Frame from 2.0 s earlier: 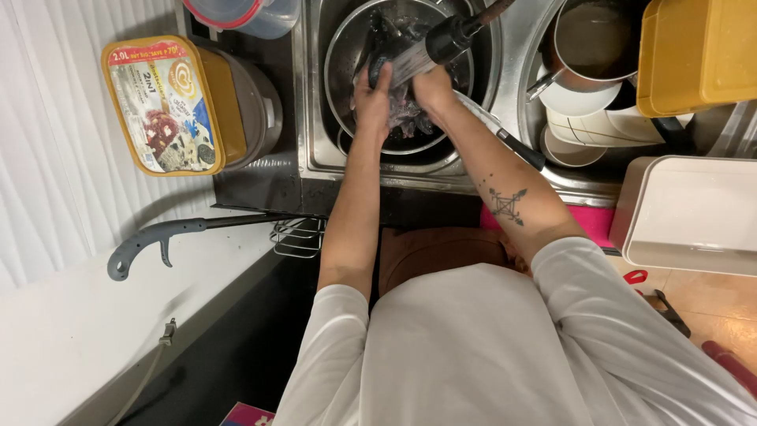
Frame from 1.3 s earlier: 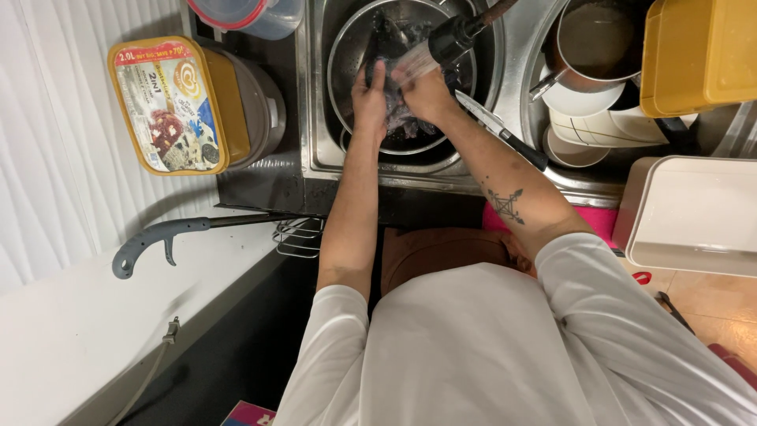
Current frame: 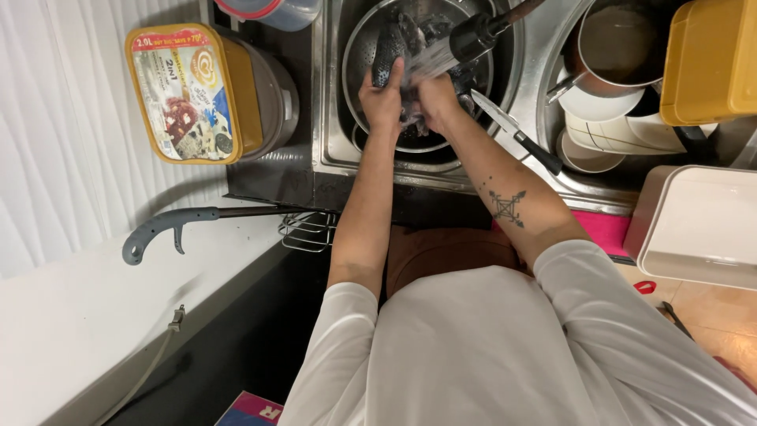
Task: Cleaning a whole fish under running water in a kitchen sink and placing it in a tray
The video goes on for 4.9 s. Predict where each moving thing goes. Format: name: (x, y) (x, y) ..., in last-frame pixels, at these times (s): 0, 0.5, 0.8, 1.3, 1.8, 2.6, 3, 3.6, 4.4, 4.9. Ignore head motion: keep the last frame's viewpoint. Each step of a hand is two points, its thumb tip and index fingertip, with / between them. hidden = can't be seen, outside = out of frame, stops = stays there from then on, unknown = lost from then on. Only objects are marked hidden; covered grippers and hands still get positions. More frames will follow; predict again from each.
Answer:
whole dark grey fish: (393, 53) (401, 56) (398, 52) (433, 71) (425, 69) (422, 69) (427, 66) (425, 60) (425, 60) (419, 66)
left hand: (399, 60)/(392, 61) (411, 63)/(399, 58) (401, 54)/(382, 56) (418, 42)/(451, 64) (426, 60)/(439, 71) (425, 61)/(439, 59) (430, 55)/(446, 55) (428, 54)/(445, 54) (432, 53)/(441, 50) (417, 54)/(433, 49)
right hand: (405, 71)/(399, 71) (407, 70)/(403, 70) (407, 74)/(404, 75) (460, 64)/(457, 74) (471, 73)/(466, 64) outside/(551, 4) outside/(545, 15) (552, 5)/(540, 12) (515, 25)/(510, 20) unknown

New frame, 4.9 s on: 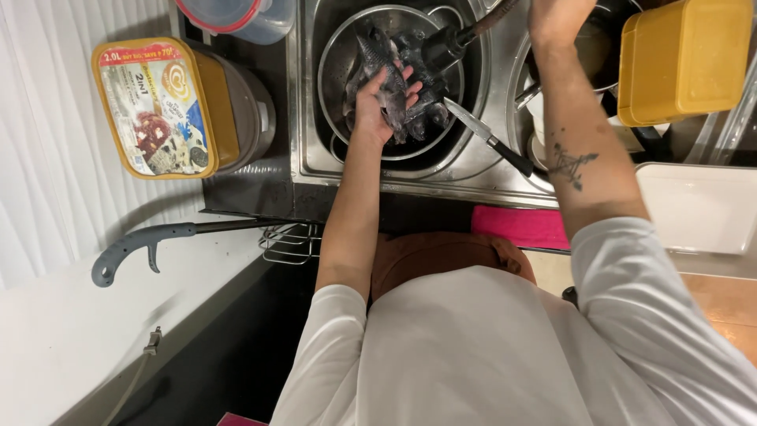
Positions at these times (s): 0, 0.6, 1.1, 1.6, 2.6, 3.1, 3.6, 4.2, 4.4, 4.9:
whole dark grey fish: (388, 80) (393, 80) (394, 64) (399, 61) (399, 67) (394, 69) (393, 67) (397, 63) (398, 62) (393, 70)
left hand: (385, 69)/(400, 64) (392, 66)/(409, 69) (396, 85)/(397, 74) (389, 59)/(414, 55) (393, 60)/(407, 66) (388, 84)/(388, 83) (394, 86)/(399, 80) (399, 93)/(388, 47) (398, 93)/(400, 86) (391, 96)/(393, 89)

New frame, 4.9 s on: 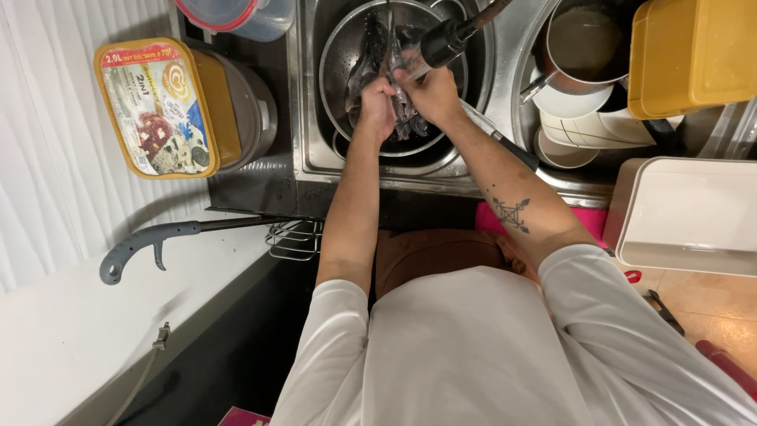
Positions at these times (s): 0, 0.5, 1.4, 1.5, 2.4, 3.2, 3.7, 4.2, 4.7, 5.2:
whole dark grey fish: (396, 64) (397, 64) (392, 65) (390, 65) (392, 73) (388, 69) (377, 67) (358, 69) (356, 68) (387, 63)
left hand: (394, 91)/(397, 84) (399, 88)/(400, 51) (388, 90)/(396, 70) (387, 93)/(394, 77) (403, 77)/(385, 65) (392, 70)/(384, 65) (382, 74)/(374, 72) (362, 70)/(344, 69) (353, 65)/(344, 58) (390, 60)/(380, 58)
right hand: (397, 72)/(399, 60) (406, 72)/(405, 71) (412, 61)/(398, 71) (419, 63)/(411, 62) (413, 71)/(407, 71) (404, 81)/(403, 64) (411, 79)/(396, 82) (428, 101)/(426, 96) (420, 83)/(411, 80) (397, 66)/(398, 59)

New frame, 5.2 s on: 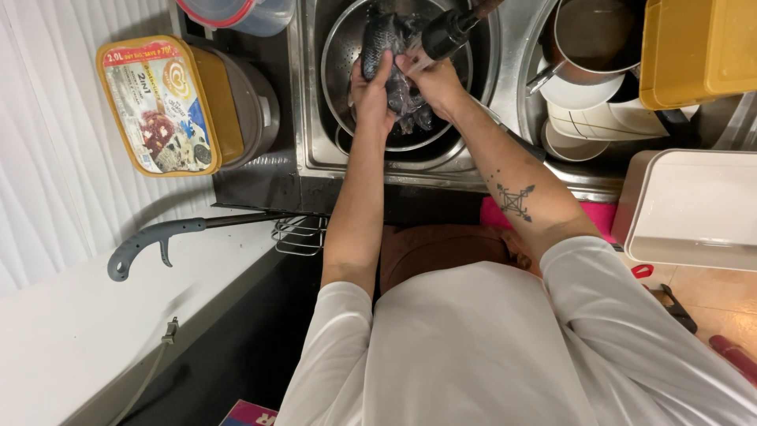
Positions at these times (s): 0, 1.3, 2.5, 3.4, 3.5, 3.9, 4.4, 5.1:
whole dark grey fish: (386, 57) (392, 69) (401, 64) (400, 66) (398, 65) (395, 67) (393, 55) (387, 56)
left hand: (388, 54)/(379, 52) (381, 50)/(400, 60) (391, 35)/(425, 52) (388, 36)/(426, 65) (385, 33)/(416, 53) (384, 31)/(423, 64) (411, 56)/(417, 56) (391, 63)/(406, 64)
right hand: (396, 59)/(398, 52) (387, 71)/(387, 61) (395, 76)/(394, 68) (411, 79)/(409, 89) (411, 79)/(410, 92) (414, 72)/(407, 74) (425, 87)/(426, 91) (416, 85)/(412, 87)

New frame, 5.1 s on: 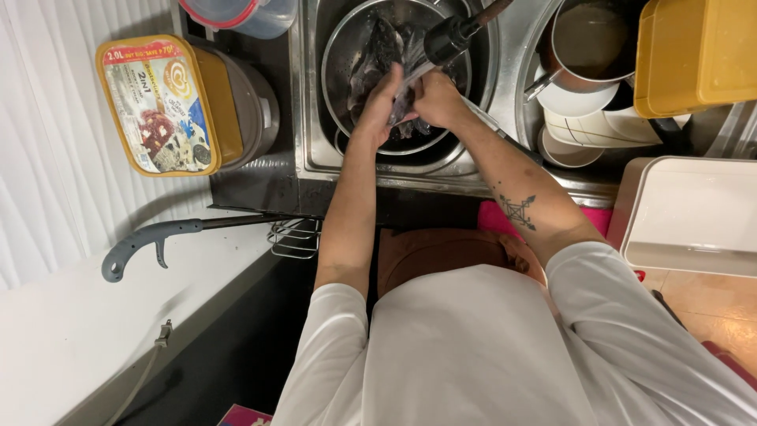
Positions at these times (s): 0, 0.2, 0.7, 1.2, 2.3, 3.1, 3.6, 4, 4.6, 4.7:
left hand: (397, 65)/(410, 67) (399, 69)/(397, 70) (403, 88)/(405, 78) (412, 81)/(414, 66) (409, 106)/(415, 67) (410, 106)/(399, 61) (410, 104)/(401, 73) (404, 108)/(406, 75) (412, 111)/(412, 77) (414, 111)/(413, 78)
right hand: (419, 88)/(415, 90) (412, 105)/(413, 107) (401, 78)/(396, 71) (406, 88)/(401, 93) (416, 99)/(409, 91) (411, 80)/(403, 90) (421, 81)/(411, 76) (385, 84)/(391, 79) (414, 98)/(409, 98) (423, 87)/(411, 87)

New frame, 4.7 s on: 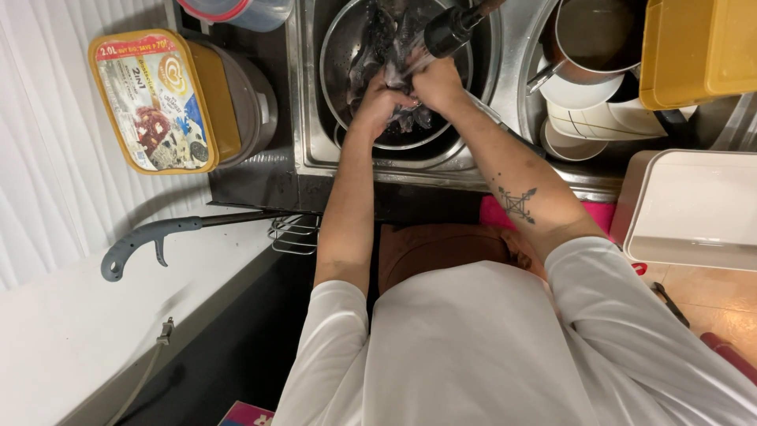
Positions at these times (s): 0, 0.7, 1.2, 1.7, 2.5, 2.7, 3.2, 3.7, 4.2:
left hand: (413, 106)/(412, 72) (409, 110)/(410, 79) (414, 80)/(417, 67) (414, 80)/(413, 62) (412, 80)/(407, 59) (406, 75)/(401, 62) (398, 59)/(400, 50) (393, 58)/(399, 63) (400, 58)/(395, 45)
right hand: (422, 80)/(410, 81) (404, 74)/(401, 72) (420, 62)/(408, 63) (401, 64)/(407, 57) (410, 81)/(398, 69) (421, 88)/(409, 82) (406, 73)/(407, 77) (405, 75)/(403, 68) (408, 61)/(414, 63)

